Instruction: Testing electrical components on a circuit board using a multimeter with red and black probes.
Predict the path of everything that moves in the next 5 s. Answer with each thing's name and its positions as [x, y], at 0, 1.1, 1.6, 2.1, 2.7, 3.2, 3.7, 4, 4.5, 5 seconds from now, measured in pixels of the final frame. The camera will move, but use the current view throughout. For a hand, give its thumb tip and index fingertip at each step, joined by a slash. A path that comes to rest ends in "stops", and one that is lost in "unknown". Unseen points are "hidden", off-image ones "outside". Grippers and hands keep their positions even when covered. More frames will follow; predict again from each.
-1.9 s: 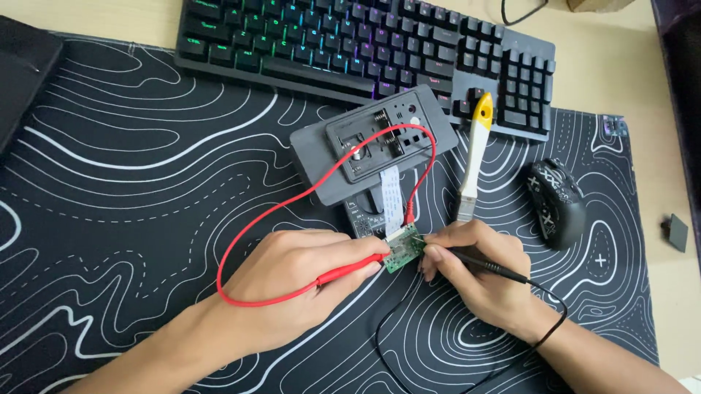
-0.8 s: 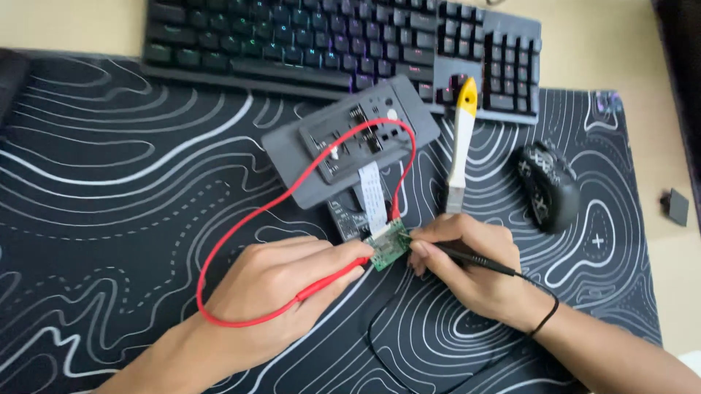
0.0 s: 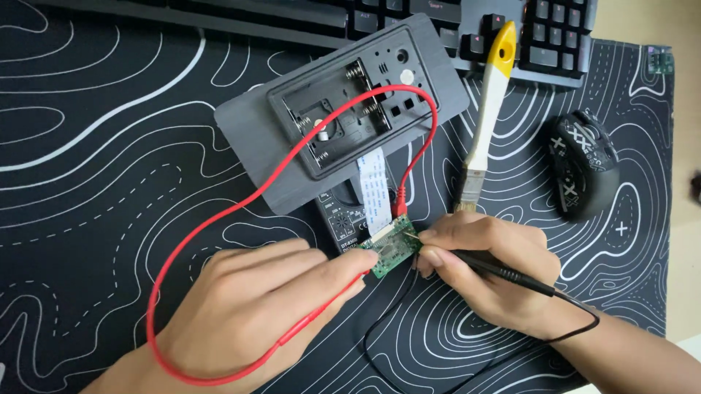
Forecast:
red multimeter probe: [320, 311] [312, 323] [322, 317] [352, 285] [378, 256] [358, 277] [333, 303] [328, 305] [329, 296] [328, 294]
black multimeter probe: [491, 268] [493, 264] [494, 263] [498, 264] [492, 255] [504, 269] [490, 256] [483, 246] stops
left hand: [357, 276]/[369, 256] [351, 278]/[361, 260] [360, 273]/[369, 254] [356, 276]/[375, 269] [354, 245]/[368, 248] [364, 265]/[381, 255] [363, 270]/[374, 256] [364, 275]/[376, 255] [363, 275]/[379, 257] [363, 285]/[383, 259]
right hand: [429, 255]/[429, 238] [431, 248]/[430, 233] [434, 250]/[439, 234] [441, 263]/[442, 241] [433, 253]/[436, 245] [439, 268]/[441, 243] [427, 251]/[425, 232] [426, 243]/[422, 226] [441, 238]/[439, 224] [447, 236]/[442, 230]

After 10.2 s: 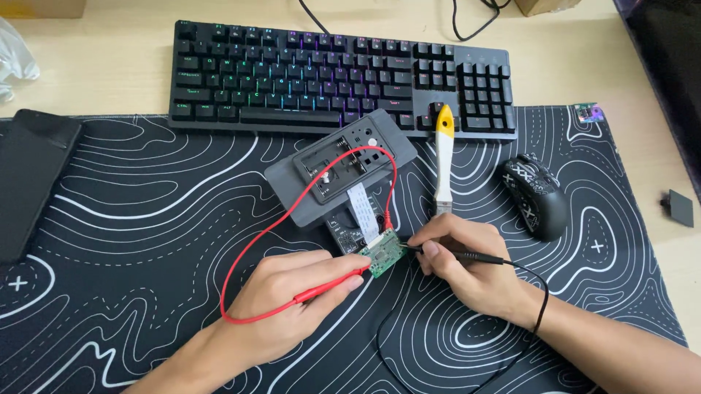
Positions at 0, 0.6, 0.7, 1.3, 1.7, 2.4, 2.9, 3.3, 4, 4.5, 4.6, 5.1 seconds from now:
left hand: [356, 282]/[370, 261] [353, 280]/[369, 259] [355, 281]/[370, 259] [351, 268]/[361, 252] [361, 266]/[372, 246] [365, 266]/[377, 243] [360, 273]/[368, 254] [358, 275]/[370, 258] [358, 274]/[370, 262] [353, 270]/[364, 258] stops

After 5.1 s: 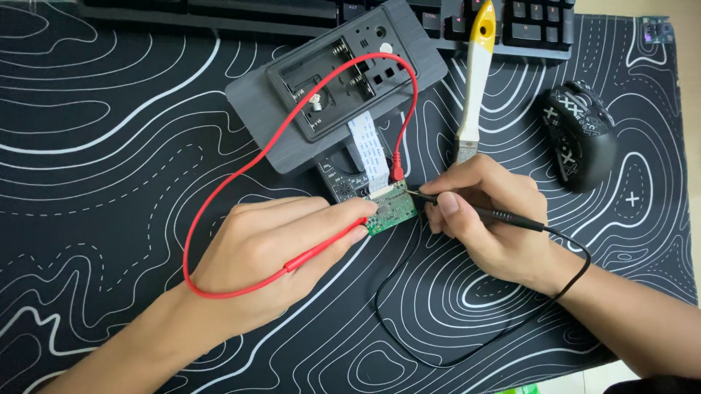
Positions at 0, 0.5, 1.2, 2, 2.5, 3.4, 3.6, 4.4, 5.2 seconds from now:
red multimeter probe: [324, 245] [330, 255] [311, 241] [319, 240] [316, 234] [322, 228] [336, 219] [323, 217] [327, 206]
small green circuit board: [390, 208] [390, 208] [380, 201] stops
left hand: [358, 225]/[371, 216] [360, 220]/[370, 207] [351, 200]/[365, 176] [355, 212]/[362, 195] [356, 218]/[364, 191] [361, 216]/[377, 187] [369, 216]/[383, 185] [355, 213]/[373, 184] [361, 209]/[378, 180]

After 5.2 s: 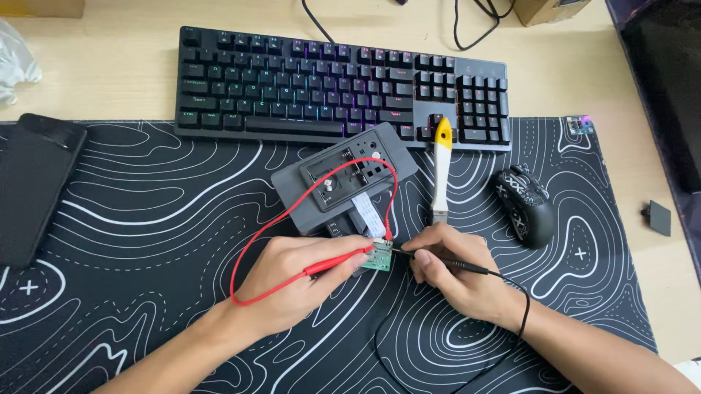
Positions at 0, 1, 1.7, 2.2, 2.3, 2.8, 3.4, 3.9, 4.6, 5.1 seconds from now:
black multimeter probe: [447, 263] [445, 262] [443, 262] [445, 258] [446, 255] [448, 255] [449, 254] [449, 250] stops
right hand: [421, 254]/[407, 250] [420, 253]/[407, 250] [417, 258]/[410, 249] [418, 256]/[412, 248] [419, 253]/[413, 246] [422, 251]/[414, 243] stops

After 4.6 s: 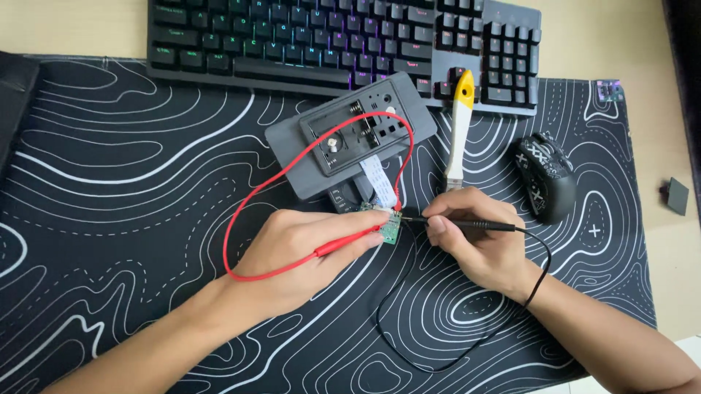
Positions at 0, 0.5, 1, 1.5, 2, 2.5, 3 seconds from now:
left hand: [373, 243]/[385, 214] [372, 238]/[387, 214] [370, 243]/[386, 214] [373, 234]/[385, 215] [368, 236]/[371, 226] [366, 234]/[363, 234] [366, 233]/[359, 239]

